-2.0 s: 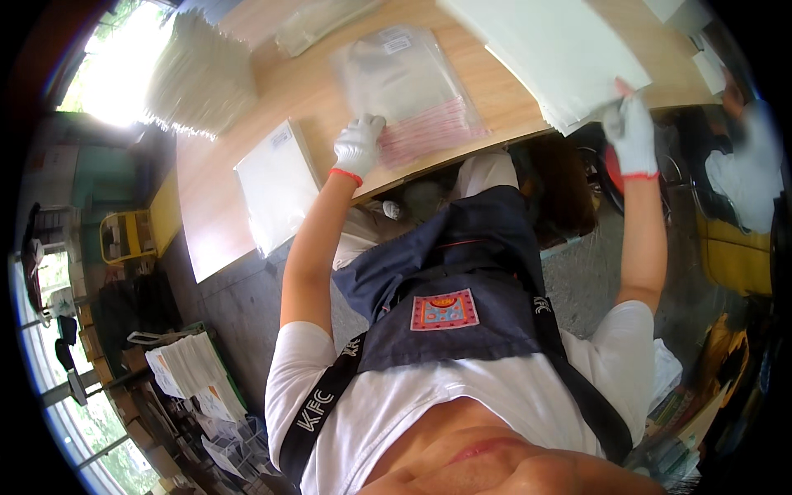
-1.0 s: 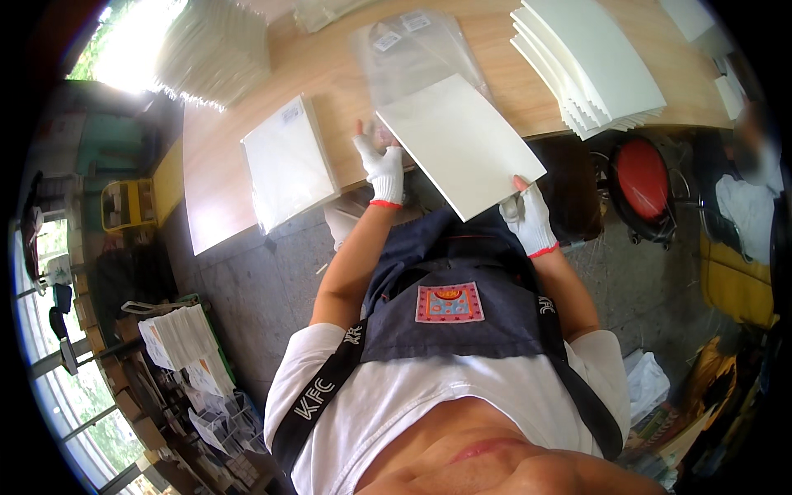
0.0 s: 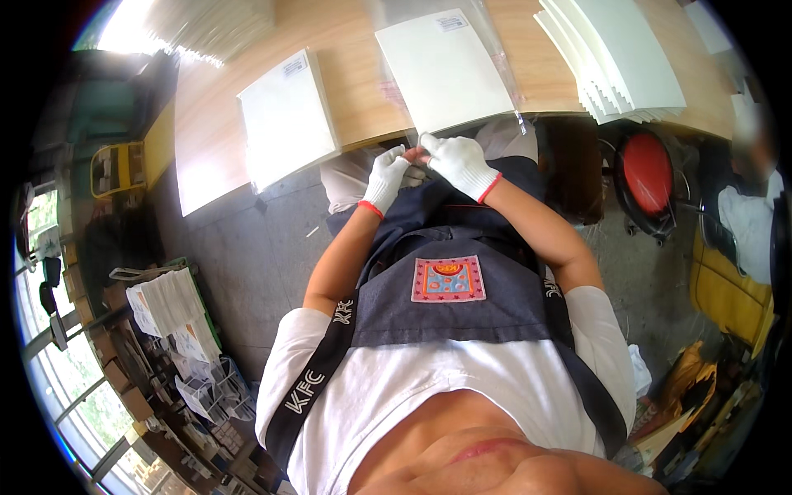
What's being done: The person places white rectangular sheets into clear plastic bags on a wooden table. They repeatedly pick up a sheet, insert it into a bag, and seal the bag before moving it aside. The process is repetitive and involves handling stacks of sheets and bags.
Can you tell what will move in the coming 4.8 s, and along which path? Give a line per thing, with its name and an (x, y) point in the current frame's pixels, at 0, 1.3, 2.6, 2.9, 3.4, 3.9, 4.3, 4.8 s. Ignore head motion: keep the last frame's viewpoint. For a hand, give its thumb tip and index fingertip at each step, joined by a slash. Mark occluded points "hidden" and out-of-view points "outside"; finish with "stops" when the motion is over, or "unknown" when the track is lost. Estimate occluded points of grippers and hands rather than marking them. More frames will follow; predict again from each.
white rectangular sheet: (443, 69) (433, 88) (280, 116) stops
clear plastic bag: (445, 74) (434, 93) (280, 116) stops
white rectangular sheet: (631, 49) (631, 49) (631, 49) (631, 49) (631, 49) (611, 86) (496, 148) (503, 116)
left hand: (409, 152)/(416, 156) (381, 162)/(381, 160) (254, 179)/(251, 164) (254, 191)/(237, 179) (344, 112)/(348, 95) (421, 99)/(424, 84) (405, 96)/(413, 82) (406, 78)/(407, 81)
right hand: (425, 154)/(428, 148) (567, 202)/(569, 197) (330, 140)/(346, 144) (439, 114)/(432, 118) (646, 103)/(638, 103) (649, 152)/(643, 132) (555, 169)/(540, 158) (543, 167)/(541, 156)

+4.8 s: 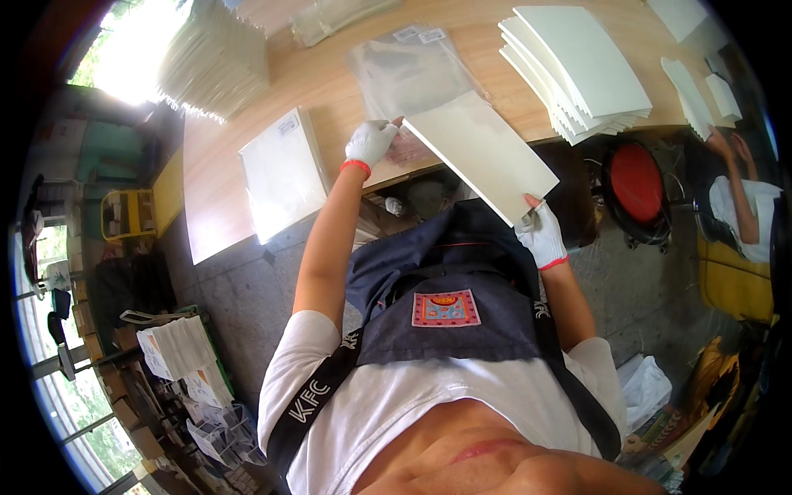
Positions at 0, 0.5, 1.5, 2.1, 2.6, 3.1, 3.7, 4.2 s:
white rectangular sheet: (480, 155) (493, 150) (427, 170) (430, 120) (426, 119) (426, 126) (418, 133) (415, 140)
clear plastic bag: (411, 87) (409, 89) (398, 125) (432, 124) (429, 123) (428, 131) (418, 133) (415, 140)
left hand: (390, 129)/(392, 132) (402, 132)/(410, 134) (394, 185)/(389, 175) (420, 201)/(427, 200) (400, 200)/(409, 206) (386, 207)/(385, 201) (395, 204)/(395, 200) (376, 199)/(383, 199)
right hand: (527, 196)/(524, 187) (535, 196)/(530, 182) (479, 203)/(472, 200) (468, 189)/(455, 182) (415, 203)/(417, 194) (575, 223)/(574, 220) (476, 170)/(485, 168) (536, 211)/(546, 205)

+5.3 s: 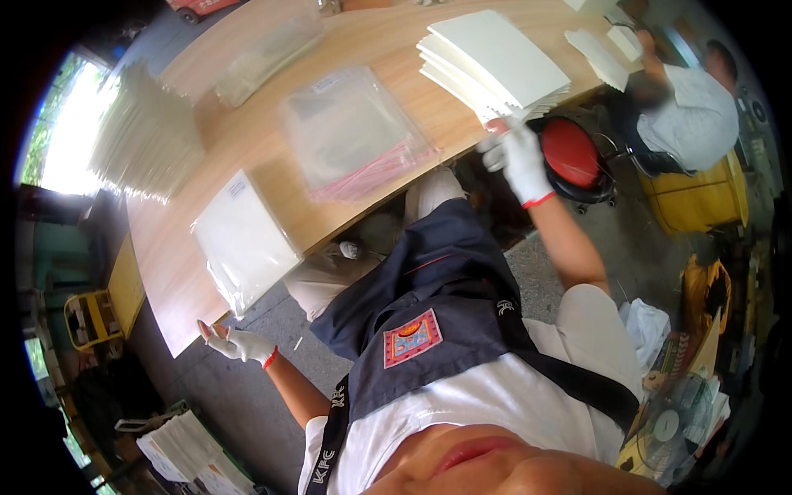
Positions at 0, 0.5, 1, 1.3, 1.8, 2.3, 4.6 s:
white rectangular sheet: (501, 57) (507, 65) (466, 141) (415, 187) (400, 179) (392, 189) (335, 187)
clear plastic bag: (353, 134) (353, 134) (332, 130) (338, 129) (340, 136) (376, 173) (335, 187)
left hand: (221, 329)/(203, 321) (330, 198)/(325, 173) (321, 184)/(320, 170) (313, 185)/(318, 171) (340, 206)/(318, 187) (392, 249)/(396, 241) (318, 253)/(309, 243)
right hand: (488, 128)/(478, 131) (531, 112)/(534, 121) (532, 162)/(516, 146) (467, 202)/(454, 194) (443, 210)/(436, 207) (425, 230)/(418, 227) (408, 200)/(401, 197)

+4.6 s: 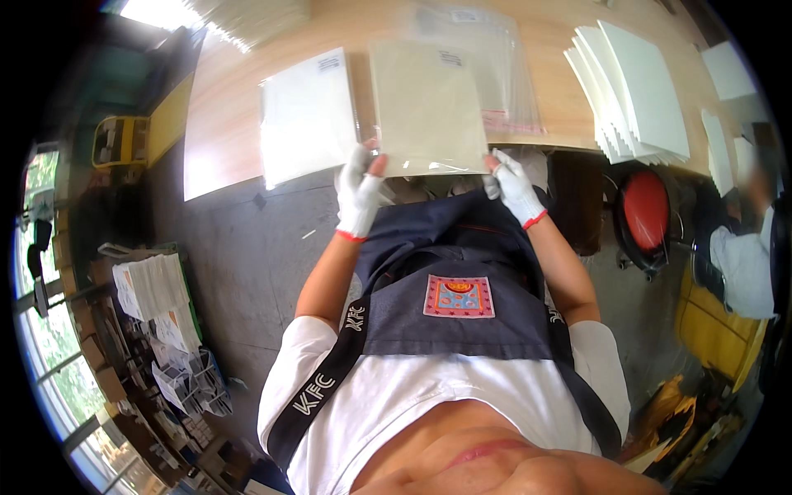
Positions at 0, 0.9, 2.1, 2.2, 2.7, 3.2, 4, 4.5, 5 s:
white rectangular sheet: (428, 109) (305, 109) (301, 117) stops
clear plastic bag: (428, 109) (305, 109) (301, 117) stops
white rectangular sheet: (646, 87) (646, 87) (510, 153) (510, 145) (496, 143) (491, 135) (467, 95) (464, 104) (454, 115)
clear plastic bag: hidden (466, 69) (452, 61) (455, 59) (458, 74) (476, 111) (468, 100) (465, 109) (454, 115)
left hand: (381, 162)/(376, 149) (291, 151)/(290, 136) (407, 108)/(415, 98) (412, 108)/(421, 97) (421, 132)/(408, 103) (454, 180)/(461, 178) (422, 170)/(427, 175) (411, 176)/(411, 170) (414, 175)/(413, 170)
right hand: (490, 159)/(485, 153) (651, 152)/(638, 143) (551, 197)/(539, 177) (544, 194)/(536, 177) (525, 196)/(513, 184) (502, 186)/(497, 179) (433, 176)/(438, 170) (574, 237)/(577, 237) (507, 162)/(516, 162)

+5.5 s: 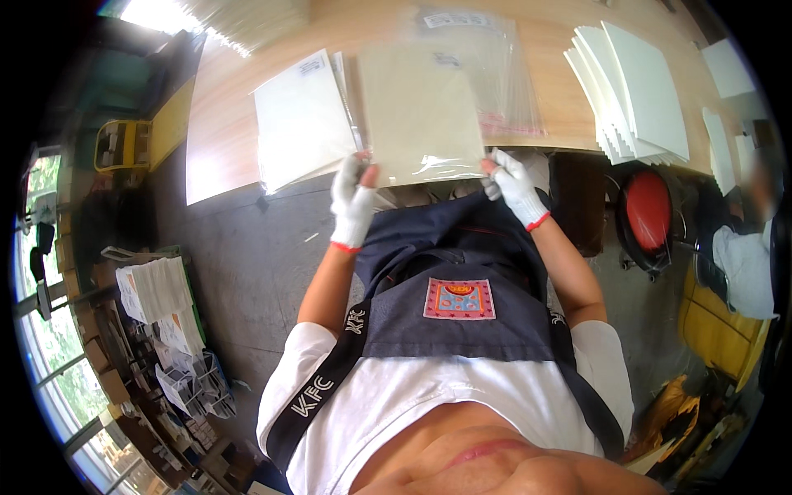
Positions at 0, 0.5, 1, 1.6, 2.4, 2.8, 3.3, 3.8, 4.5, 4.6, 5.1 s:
white rectangular sheet: (421, 114) (307, 113) (306, 119) stops
clear plastic bag: (421, 114) (307, 113) (306, 119) stops
white rectangular sheet: (647, 88) (647, 88) (653, 117) (639, 138) (503, 147) (484, 134) (472, 97) (470, 97) (464, 105) (464, 104) (450, 121)
clear plastic bag: hidden (469, 76) (469, 76) (459, 70) (454, 68) (448, 74) (473, 100) (471, 102) (463, 110) (463, 109) (450, 121)
left hand: (373, 168)/(368, 156) (273, 182)/(256, 163) (374, 141)/(384, 125) (438, 118)/(440, 103) (413, 124)/(426, 109) (422, 127)/(423, 112) (449, 177)/(454, 180) (425, 174)/(431, 178) (423, 174)/(430, 168) (430, 175)/(433, 172) (409, 171)/(406, 177)
right hand: (484, 161)/(483, 167) (387, 134)/(391, 146) (653, 139)/(637, 138) (647, 188)/(640, 180) (536, 185)/(528, 181) (522, 174)/(516, 163) (505, 163)/(490, 152) (438, 179)/(443, 170) (551, 192)/(559, 188) (529, 179)/(529, 157) (522, 154)/(518, 165)

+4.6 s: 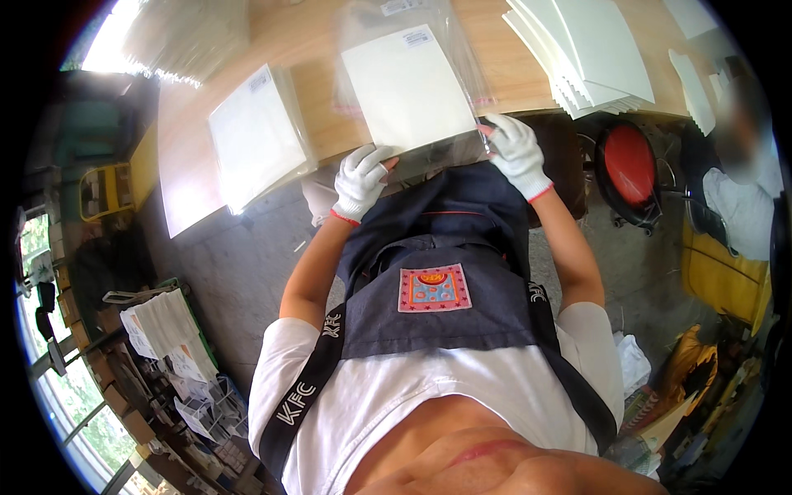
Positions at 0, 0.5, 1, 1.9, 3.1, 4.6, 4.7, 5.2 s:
white rectangular sheet: (408, 89) (401, 109) (257, 126) (257, 133) stops
clear plastic bag: (410, 94) (401, 109) (256, 127) stops
white rectangular sheet: (604, 41) (604, 41) (604, 41) (601, 38) (476, 132) (432, 79) stops
clear plastic bag: hidden hidden (401, 59) (401, 59) (399, 54) (434, 86) stops
left hand: (388, 165)/(389, 162) (368, 165)/(367, 172) (222, 194)/(219, 184) (378, 129)/(377, 109) (362, 109)/(370, 97) (424, 169)/(430, 167) (411, 162)/(417, 161) (386, 161)/(394, 163)
right hand: (492, 152)/(485, 129) (480, 128)/(479, 140) (317, 143)/(324, 144) (647, 88)/(642, 92) (536, 169)/(524, 158) (472, 150)/(461, 140) (453, 154)/(442, 147) (401, 162)/(407, 156)

